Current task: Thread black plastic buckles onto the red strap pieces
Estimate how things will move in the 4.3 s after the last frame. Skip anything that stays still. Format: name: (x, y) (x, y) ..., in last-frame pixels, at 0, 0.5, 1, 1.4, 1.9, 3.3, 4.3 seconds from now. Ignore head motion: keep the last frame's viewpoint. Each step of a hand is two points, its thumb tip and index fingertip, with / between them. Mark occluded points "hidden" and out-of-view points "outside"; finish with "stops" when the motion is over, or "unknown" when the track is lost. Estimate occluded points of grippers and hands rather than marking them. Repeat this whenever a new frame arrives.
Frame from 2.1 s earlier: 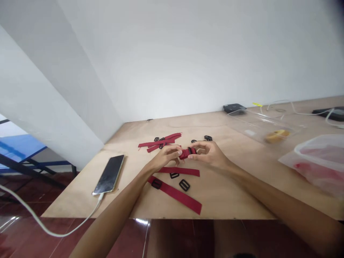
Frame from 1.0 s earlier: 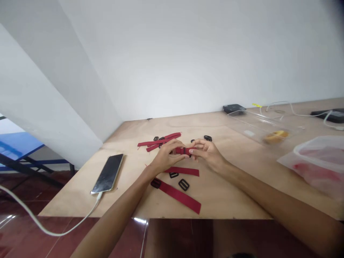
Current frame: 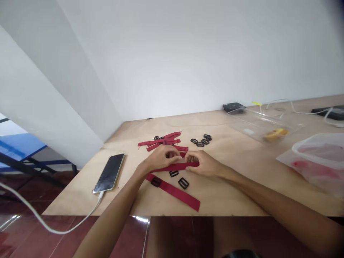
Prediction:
red strap piece: (177, 166) (175, 149) (183, 151) (184, 150) (178, 151) (182, 149) (185, 142)
black plastic slider buckle: (174, 173) (174, 173) (174, 173) (174, 173) (174, 173) (174, 173) (173, 142)
black plastic loop buckle: (200, 145) (201, 144) (200, 149) (195, 148) (185, 152) (202, 147) (205, 143)
left hand: (180, 157)/(179, 158) (175, 149)/(174, 155) (178, 153)/(176, 158) (178, 152)/(176, 157) (182, 155)/(184, 148) (179, 158)/(177, 153) (173, 142)/(174, 138)
right hand: (187, 167)/(187, 165) (201, 145)/(198, 144) (199, 153)/(199, 150) (193, 152)/(197, 150) (185, 157)/(189, 157) (191, 148)/(191, 147) (194, 143)/(193, 140)

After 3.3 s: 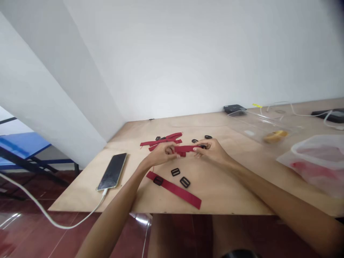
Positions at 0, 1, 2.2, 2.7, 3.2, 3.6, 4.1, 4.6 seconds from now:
red strap piece: (184, 148) (187, 142) (188, 150) (181, 147) (185, 152) (186, 152) (189, 150) (186, 147)
black plastic slider buckle: (175, 172) (175, 142) (185, 151) (193, 145) (189, 151) (189, 151) (184, 150) (179, 148)
black plastic loop buckle: (203, 147) (207, 143) (197, 152) (196, 146) (192, 150) (193, 151) (184, 150) (175, 149)
left hand: (181, 158)/(179, 153) (175, 143)/(176, 139) (187, 151)/(185, 149) (173, 148)/(178, 145) (185, 151)/(182, 157) (186, 151)/(183, 155) (189, 152)/(182, 153) (185, 154)/(182, 146)
right hand: (192, 148)/(192, 147) (196, 143)/(195, 140) (188, 157)/(184, 147) (193, 151)/(191, 142) (189, 157)/(186, 148) (188, 159)/(186, 150) (187, 155)/(185, 150) (193, 147)/(195, 146)

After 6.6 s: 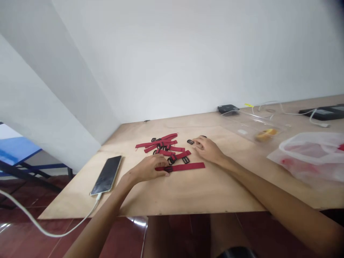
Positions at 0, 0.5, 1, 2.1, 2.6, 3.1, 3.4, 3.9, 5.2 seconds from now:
red strap piece: (181, 167) (182, 168) (187, 165) (180, 151) (179, 150) (181, 147) (181, 147) (180, 148) (184, 139)
black plastic slider buckle: (168, 169) (164, 183) (164, 183) (164, 183) (164, 183) (164, 183) (164, 183) (164, 183) (168, 139)
black plastic loop buckle: (190, 142) (192, 145) (197, 145) (189, 144) (192, 144) (194, 143) (194, 143) (197, 146) (202, 141)
left hand: (168, 174)/(168, 168) (162, 187)/(164, 177) (181, 166)/(182, 167) (176, 154)/(175, 158) (183, 155)/(180, 150) (176, 150)/(176, 144) (175, 147)/(174, 147) (168, 176)/(168, 171) (170, 140)/(170, 137)
right hand: (193, 147)/(191, 144) (196, 145)/(192, 147) (198, 148)/(196, 145) (190, 145)/(192, 145) (180, 157)/(185, 158) (189, 146)/(191, 142) (188, 146)/(189, 142) (188, 147)/(190, 146) (192, 141)/(194, 139)

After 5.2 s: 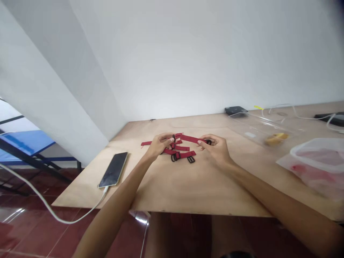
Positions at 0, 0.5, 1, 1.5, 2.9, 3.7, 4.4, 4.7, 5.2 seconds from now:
red strap piece: (189, 139) (186, 142) (186, 142) (183, 148) (185, 152) (188, 149) (191, 162) (186, 169) (183, 167)
red strap piece: (148, 143) (148, 143) (148, 143) (148, 143) (148, 143) (148, 143) (148, 143) (148, 143) (157, 143)
black plastic slider buckle: (174, 138) (176, 141) (176, 142) (184, 148) (190, 150) (184, 157) (180, 163) (176, 169) (173, 168)
black plastic loop buckle: (209, 142) (206, 145) (206, 144) (201, 150) (193, 150) (184, 157) (175, 163) (173, 165) (169, 170)
left hand: (175, 139)/(175, 136) (177, 143)/(178, 138) (177, 144)/(178, 139) (184, 151)/(184, 146) (185, 151)/(181, 157) (188, 150)/(184, 152) (186, 171)/(181, 163) (183, 179)/(176, 172) (154, 142)/(156, 142)
right hand: (198, 141)/(199, 140) (195, 144)/(197, 142) (196, 143)/(197, 143) (192, 149)/(190, 148) (190, 158)/(187, 150) (188, 151)/(187, 150) (195, 159)/(198, 160) (191, 159)/(193, 161) (197, 157)/(200, 159)

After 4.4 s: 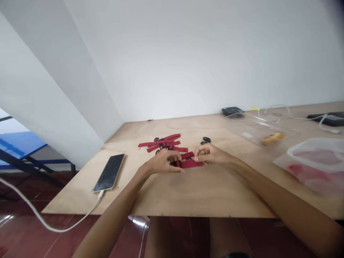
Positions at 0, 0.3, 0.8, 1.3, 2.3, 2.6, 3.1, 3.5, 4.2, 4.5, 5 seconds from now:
red strap piece: (190, 163) (185, 170) (182, 169) stops
red strap piece: (150, 144) (150, 144) (155, 144) (156, 145) (170, 149) (174, 151) (173, 150) (175, 150) (177, 148) (181, 151) (182, 154)
black plastic slider buckle: (189, 161) (189, 161) (193, 156) (197, 151) (196, 164) stops
black plastic slider buckle: (179, 164) (175, 171) (172, 170) stops
black plastic loop buckle: (174, 164) (172, 167) (168, 172) stops
black plastic loop buckle: (204, 143) (204, 143) (204, 143) (204, 143) (204, 143) (204, 143) (193, 148) (191, 150) (191, 150) (188, 150) (189, 156)
left hand: (185, 173)/(180, 165) (182, 181)/(175, 173) (152, 143)/(154, 143) (160, 142)/(160, 143) (171, 148)/(172, 148) (171, 152)/(173, 151) (171, 151)/(173, 150) (171, 151)/(172, 150) (173, 150)/(173, 149) (181, 154)/(182, 149) (183, 158)/(187, 149)
right hand: (194, 160)/(197, 161) (190, 160)/(192, 162) (195, 158)/(199, 160) (195, 153)/(197, 151) (212, 138)/(208, 134) (209, 140)/(206, 140) (193, 149)/(198, 148) (191, 152)/(195, 151) (191, 152)/(196, 151) (187, 152)/(189, 149) (182, 160)/(191, 160)

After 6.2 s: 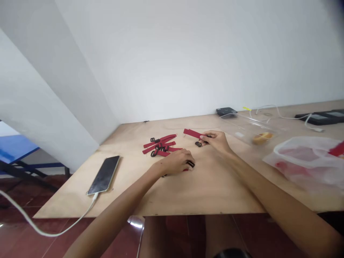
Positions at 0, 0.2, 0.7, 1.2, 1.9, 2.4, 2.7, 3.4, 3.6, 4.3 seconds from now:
red strap piece: (193, 133) (192, 135) (192, 134) (192, 135) (181, 143) (180, 147) (184, 153) (178, 152) stops
black plastic slider buckle: (190, 163) (190, 164) (191, 162) (190, 161) (170, 142) (176, 146) (181, 152) (184, 148) (182, 151) (183, 150)
black plastic loop buckle: (209, 135) (208, 136) (207, 137) (208, 137) (198, 143) (196, 147) (195, 154) (188, 151) stops
left hand: (192, 167)/(194, 167) (192, 159)/(195, 164) (192, 165)/(192, 165) (192, 165)/(193, 163) (170, 142)/(171, 139) (177, 148)/(177, 144) (182, 151)/(181, 149) (175, 148)/(173, 153) (178, 151)/(176, 157) (179, 152)/(178, 157)
right hand: (198, 136)/(202, 135) (196, 137)/(200, 136) (196, 137)/(200, 136) (196, 137)/(200, 136) (188, 143)/(189, 144) (187, 147)/(185, 147) (181, 156)/(178, 149) (185, 153)/(183, 144) (183, 157)/(182, 148) (184, 158)/(182, 148)

